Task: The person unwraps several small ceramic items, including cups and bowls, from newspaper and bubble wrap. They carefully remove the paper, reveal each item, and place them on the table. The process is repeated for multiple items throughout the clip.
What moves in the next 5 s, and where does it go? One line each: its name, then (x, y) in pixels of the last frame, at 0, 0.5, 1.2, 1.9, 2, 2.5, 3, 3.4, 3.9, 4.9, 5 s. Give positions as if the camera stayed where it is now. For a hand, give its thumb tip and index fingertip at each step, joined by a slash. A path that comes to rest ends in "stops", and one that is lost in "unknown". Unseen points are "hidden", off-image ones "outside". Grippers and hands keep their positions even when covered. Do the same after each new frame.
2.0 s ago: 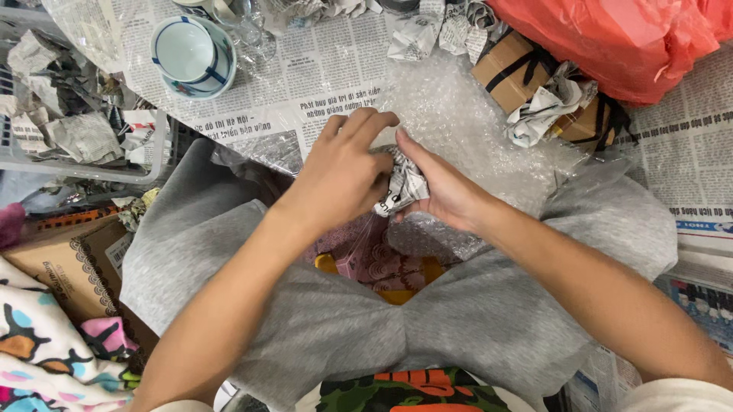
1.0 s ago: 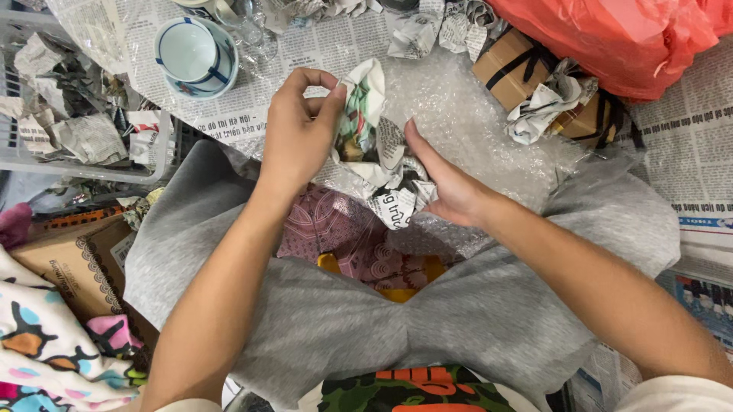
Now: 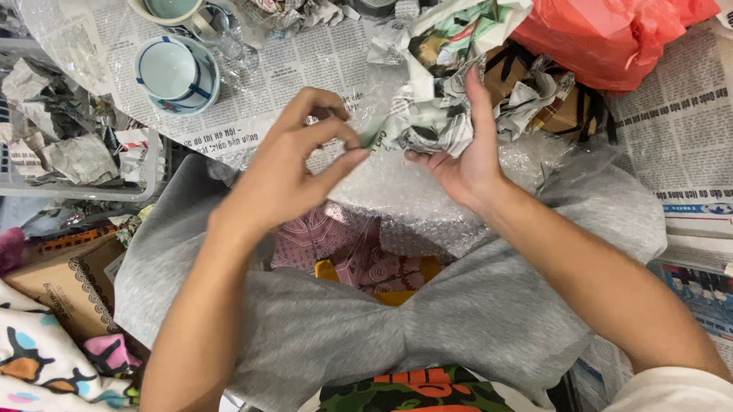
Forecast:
small pale blue ceramic cup: hidden hidden hidden (390, 127) (396, 120) (411, 110) (408, 127) hidden hidden (393, 198) (393, 206)
newspaper sheet with green and red print: (441, 92) (402, 97) (416, 99) (397, 95) (397, 92) (393, 94) (391, 99) (379, 152) (365, 152) (371, 217) (375, 229)
left hand: (364, 159)/(355, 152) (394, 186)/(388, 144) (368, 204)/(368, 192) (382, 151)/(363, 145) (384, 155)/(370, 150) (382, 214)/(404, 173) (403, 214)/(426, 194) (393, 187)/(402, 163) (386, 177)/(406, 141) (379, 166)/(399, 150) (383, 161)/(398, 145)
right hand: (477, 74)/(416, 87) (424, 108)/(410, 87) (446, 87)/(401, 95) (428, 99)/(398, 103) (435, 92)/(394, 103) (456, 70)/(407, 84) (440, 78)/(394, 87) (405, 114)/(377, 119) (398, 119)/(371, 134) (400, 140)/(380, 167) (395, 149)/(376, 179)

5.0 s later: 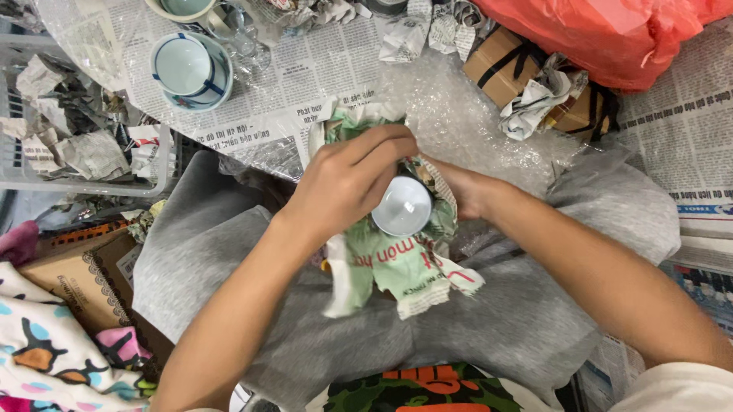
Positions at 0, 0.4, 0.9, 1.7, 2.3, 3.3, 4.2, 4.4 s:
small pale blue ceramic cup: (401, 206) (410, 191) (414, 155) (353, 110) (344, 119) (338, 112) stops
newspaper sheet with green and red print: (384, 229) (386, 218) (392, 107) (447, 92) (464, 112) (437, 171) (474, 239) (471, 228)
left hand: (393, 161)/(409, 145) (421, 195)/(407, 129) (404, 191)/(402, 91) (370, 139)/(316, 50) (334, 149)/(318, 64) (329, 134)/(347, 125) (414, 242)/(432, 247) (397, 231)/(437, 236)
right hand: (403, 149)/(383, 179) (425, 126)/(388, 159) (485, 86)/(402, 99) (470, 112)/(486, 61) (513, 123)/(505, 51) (523, 103)/(519, 82) (498, 164)/(510, 173) (502, 132)/(510, 121)

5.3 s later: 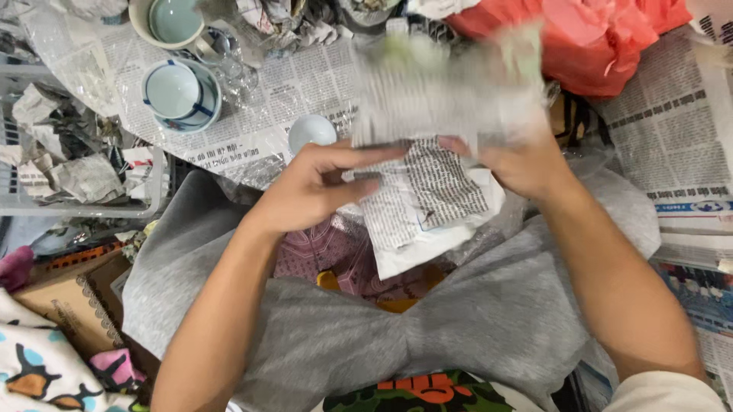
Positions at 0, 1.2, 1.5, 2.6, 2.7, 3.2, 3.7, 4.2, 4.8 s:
newspaper sheet with green and red print: (435, 154) (393, 160) (409, 160) (404, 129) (404, 128) (409, 176) (410, 215) (372, 183) (381, 182)
left hand: (378, 190)/(402, 153) (345, 136)/(336, 106) (366, 163)/(340, 96) (364, 150)/(369, 111) (360, 151)/(365, 114) (337, 165)/(364, 156) (403, 221)/(413, 223) (378, 150)/(384, 176) (370, 148)/(384, 163)
right hand: (451, 150)/(443, 126) (435, 161)/(432, 123) (441, 146)/(451, 88) (427, 150)/(423, 114) (429, 147)/(426, 115) (447, 158)/(441, 151) (419, 186)/(403, 171) (382, 220)/(375, 182) (410, 205)/(382, 179)

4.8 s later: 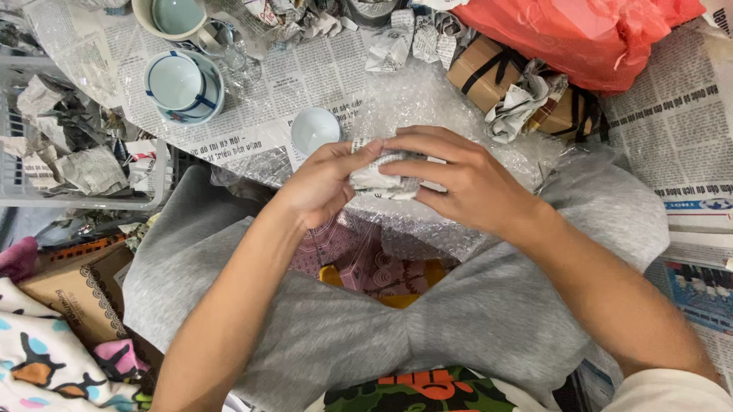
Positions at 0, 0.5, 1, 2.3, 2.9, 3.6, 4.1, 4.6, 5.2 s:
small pale blue ceramic cup: (315, 132) (315, 132) (315, 132) (322, 137) (105, 56) (111, 83) (118, 82) stops
newspaper sheet with green and red print: (384, 175) (386, 160) (435, 98) (428, 80) stops
left hand: (373, 142)/(386, 158) (385, 156)/(361, 174) (430, 107)/(421, 95) (342, 165)/(323, 95) (171, 107)/(67, 51) (141, 102)/(68, 61) (105, 105)/(23, 39) (305, 104)/(304, 72) (368, 132)/(379, 133)
right hand: (412, 200)/(385, 173) (441, 145)/(427, 100) (473, 88)/(462, 52) (441, 137)/(447, 100) (382, 164)/(381, 121) (376, 106)/(381, 49) unknown

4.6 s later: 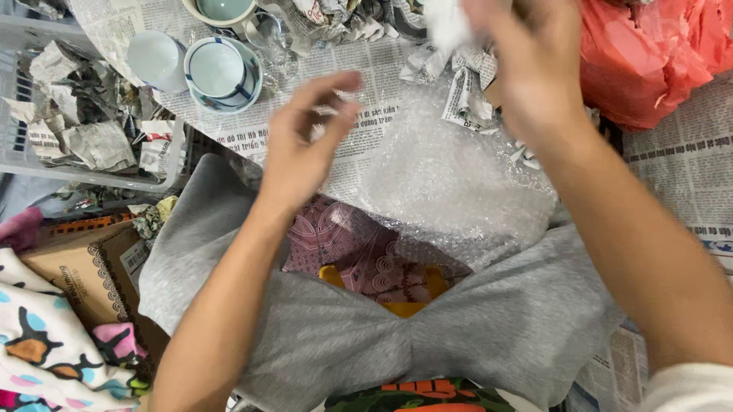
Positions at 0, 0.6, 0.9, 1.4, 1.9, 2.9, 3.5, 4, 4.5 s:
item wrapped in newspaper with blue print: hidden (403, 128) (415, 136) (412, 150) (433, 168) (438, 176) (442, 171) (440, 207) (438, 205)
left hand: (354, 108)/(357, 77) (406, 142)/(414, 143) (405, 143)/(414, 138) (396, 147)/(400, 133) (436, 189)/(433, 152) (441, 203)/(445, 155) (430, 201)/(434, 158) (424, 216)/(427, 170) (419, 211)/(410, 165)

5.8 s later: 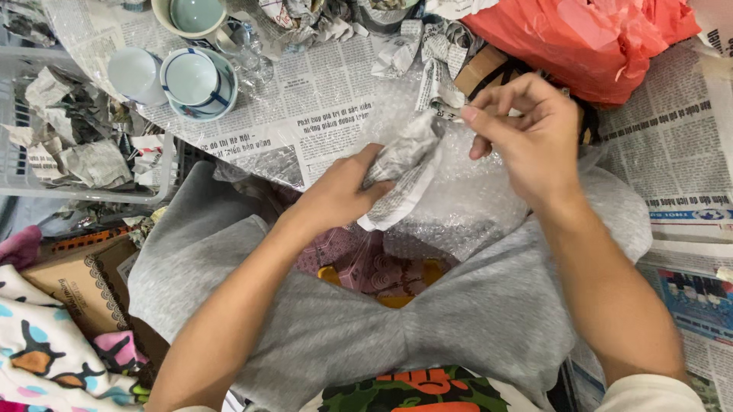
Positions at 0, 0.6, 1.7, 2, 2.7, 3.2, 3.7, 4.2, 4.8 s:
item wrapped in newspaper with blue print: (401, 172) (404, 162) (415, 210) (403, 201) (394, 207) (386, 200) (394, 200) (395, 201) (406, 206)
left hand: (391, 190)/(384, 152) (397, 154)/(388, 132) (392, 188)/(406, 183) (389, 184)/(394, 169) (375, 177)/(389, 174) (358, 162)/(387, 168) (363, 169)/(380, 153) (369, 166)/(388, 153) (390, 187)/(400, 177)
right hand: (469, 110)/(491, 116) (428, 150)/(423, 135) (421, 170)/(421, 163) (420, 153)/(427, 140) (433, 134)/(427, 137) (405, 184)/(408, 155) (407, 186)/(410, 147) (395, 169)/(402, 158) (455, 125)/(459, 103)

